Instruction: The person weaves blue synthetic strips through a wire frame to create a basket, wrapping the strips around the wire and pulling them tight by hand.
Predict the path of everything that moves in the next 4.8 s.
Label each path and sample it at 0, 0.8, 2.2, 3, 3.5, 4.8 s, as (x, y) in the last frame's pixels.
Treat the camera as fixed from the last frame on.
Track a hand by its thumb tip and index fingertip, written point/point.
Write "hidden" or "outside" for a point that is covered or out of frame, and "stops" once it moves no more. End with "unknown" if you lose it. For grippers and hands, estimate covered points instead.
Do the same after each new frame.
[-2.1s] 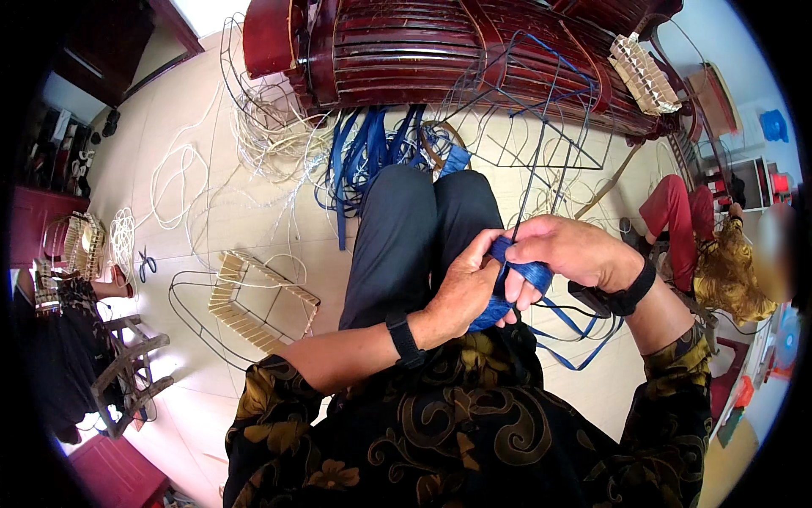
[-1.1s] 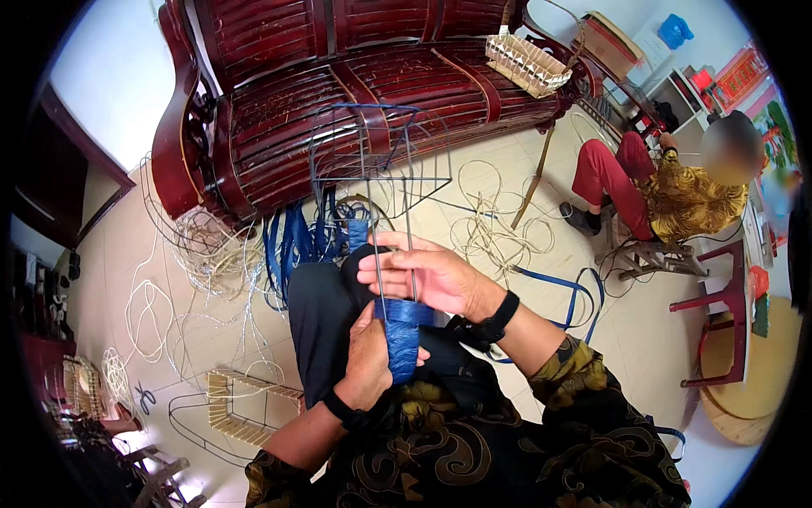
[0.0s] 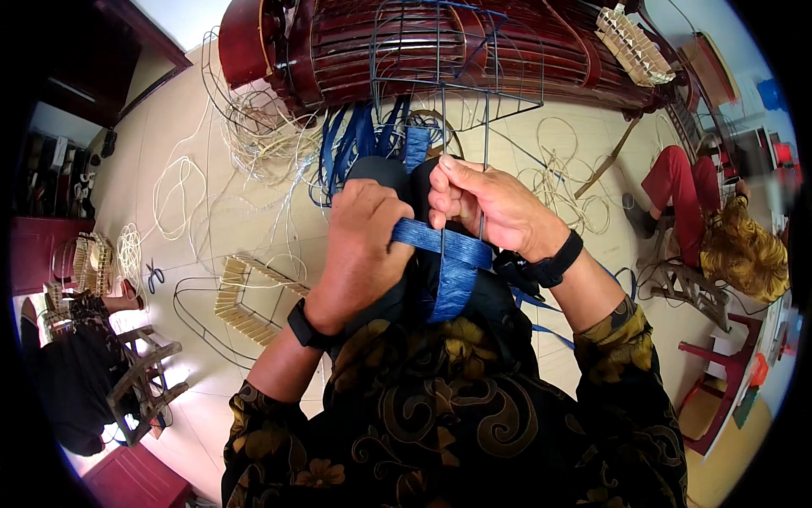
black wire basket frame with blue-wrapped handle: (450, 121) (423, 116) (429, 119) (450, 133) (434, 125) (437, 109)
long blue weaving strip: (416, 235) (370, 218) (386, 234) (298, 201) (381, 235) (397, 241)
left hand: (398, 233)/(404, 216) (337, 203)/(337, 193) (388, 257)/(393, 207) (194, 195)/(201, 221) (370, 235)/(367, 185) (393, 262)/(407, 229)
right hand: (448, 155)/(443, 186) (421, 148)/(422, 182) (429, 156)/(428, 186) (457, 154)/(458, 181) (435, 163)/(433, 191) (413, 171)/(411, 204)

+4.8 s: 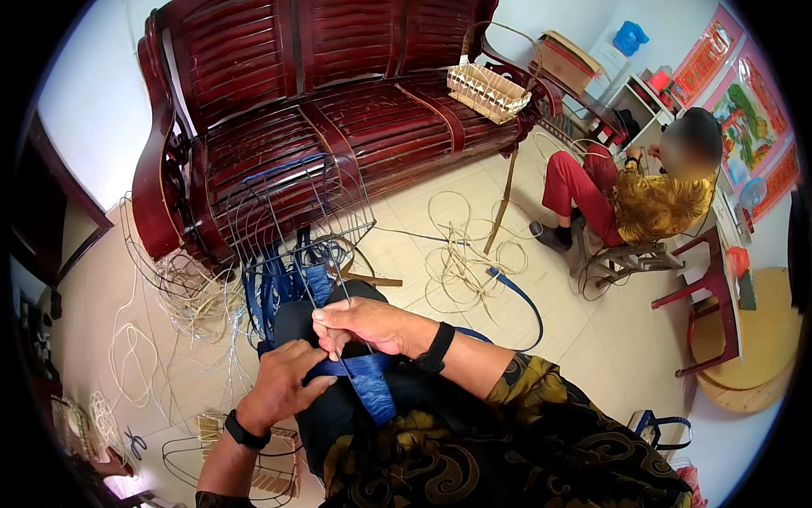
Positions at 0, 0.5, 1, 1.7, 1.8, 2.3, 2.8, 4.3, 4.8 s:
long blue weaving strip: (327, 368) (336, 369) (231, 392) (321, 373) (290, 377) (304, 367) (328, 373) (326, 368) (289, 375)
left hand: (331, 385)/(330, 357) (315, 379)/(322, 360) (71, 409)/(63, 393) (308, 391)/(303, 372) (216, 396)/(214, 397) (188, 350)/(174, 324) (315, 377)/(321, 362) (326, 374)/(321, 366) (101, 400)/(99, 405)
right hand: (316, 312)/(325, 337) (313, 313)/(321, 339) (319, 308)/(322, 325) (325, 303)/(333, 327) (327, 305)/(335, 329) (322, 307)/(330, 331) (313, 315)/(322, 338) (321, 302)/(328, 328) (330, 297)/(336, 320)

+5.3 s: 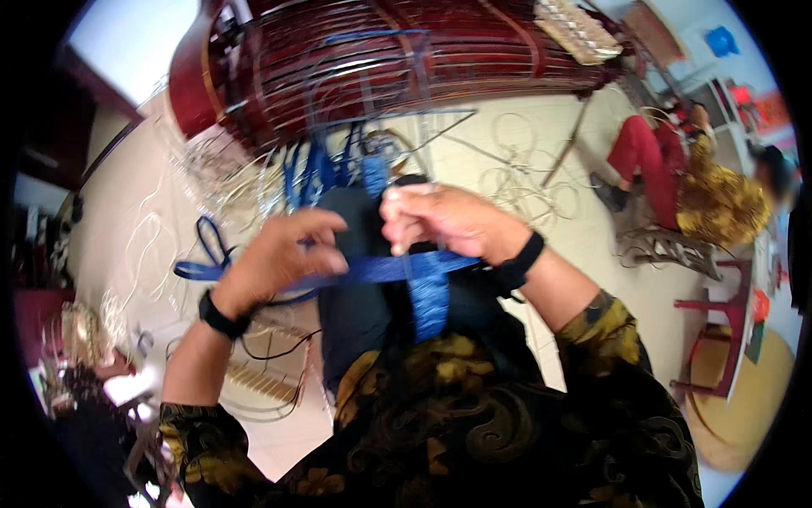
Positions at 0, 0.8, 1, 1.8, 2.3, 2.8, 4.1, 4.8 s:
black wire basket frame with blue-wrapped handle: (393, 133) (404, 141) (395, 142) (391, 144) (390, 165) (392, 180) (330, 154) (335, 162)
long blue weaving strip: (359, 269) (350, 272) (351, 276) (344, 273) (346, 288) (349, 300) (304, 246) (332, 264)
left hand: (323, 260)/(322, 225) (216, 258)/(227, 254) (362, 278)/(398, 301) (363, 263)/(388, 282) (368, 280)/(391, 297) (369, 291)/(391, 309) (332, 228)/(361, 232) (397, 288)/(404, 272)
right hand: (389, 192)/(388, 216) (398, 189)/(400, 219) (390, 192)/(392, 223) (398, 226)/(394, 248) (430, 281)/(440, 296) (433, 302)/(444, 317) (397, 273)/(408, 288) (410, 316)/(428, 313)

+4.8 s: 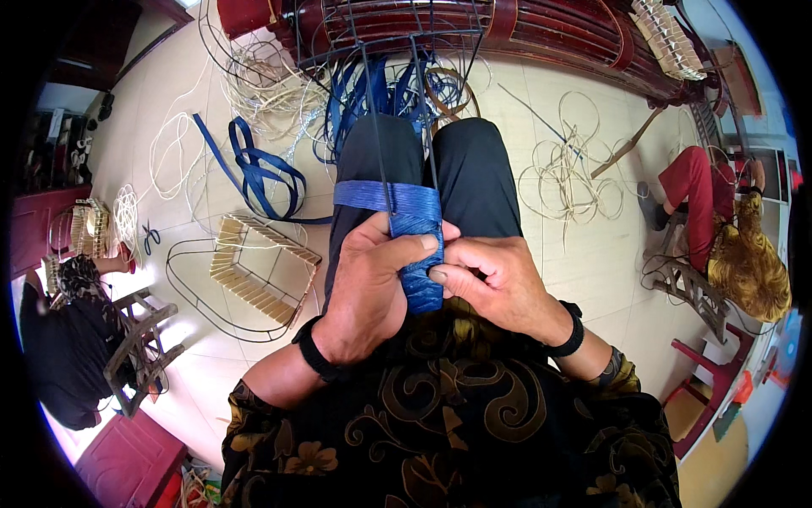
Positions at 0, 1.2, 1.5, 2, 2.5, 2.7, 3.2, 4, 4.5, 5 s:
black wire basket frame with blue-wrapped handle: (391, 83) (400, 83) (399, 87) (411, 92) (415, 96) (409, 92) (415, 90) (418, 79) (417, 77) (407, 74)
long blue weaving strip: (362, 196) (365, 180) (372, 160) (378, 175) (387, 160) (381, 157) (376, 164) (359, 190) (355, 196) (342, 203)
left hand: (428, 241)/(440, 224) (441, 227)/(441, 200) (428, 219)/(440, 198) (422, 210)/(448, 207) (422, 202)/(459, 202) (429, 226)/(460, 209) (395, 181)/(457, 194) (398, 178)/(447, 187) (391, 175)/(424, 192) (380, 185)/(396, 213)
right hand: (433, 274)/(453, 276) (431, 193)/(436, 177) (444, 187)/(442, 192) (468, 205)/(468, 217) (449, 202)/(454, 211) (439, 198)/(444, 204) (440, 199)/(436, 191) (448, 181)/(463, 204) (441, 200)/(467, 215) (427, 224)/(444, 229)

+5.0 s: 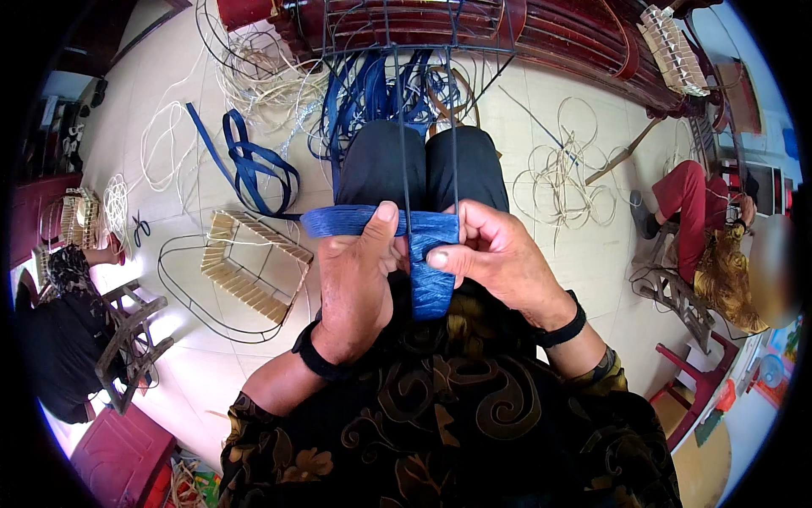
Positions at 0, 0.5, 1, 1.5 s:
black wire basket frame with blue-wrapped handle: (419, 89) (415, 86) (405, 76) (413, 65)
long blue weaving strip: (345, 221) (342, 216) (329, 205) (336, 183)
left hand: (385, 206)/(401, 233) (385, 198)/(399, 235) (381, 187)/(384, 238) (399, 179)/(390, 214)
right hand: (431, 247)/(447, 250) (439, 213)/(456, 246) (432, 204)/(452, 238) (425, 203)/(453, 232)

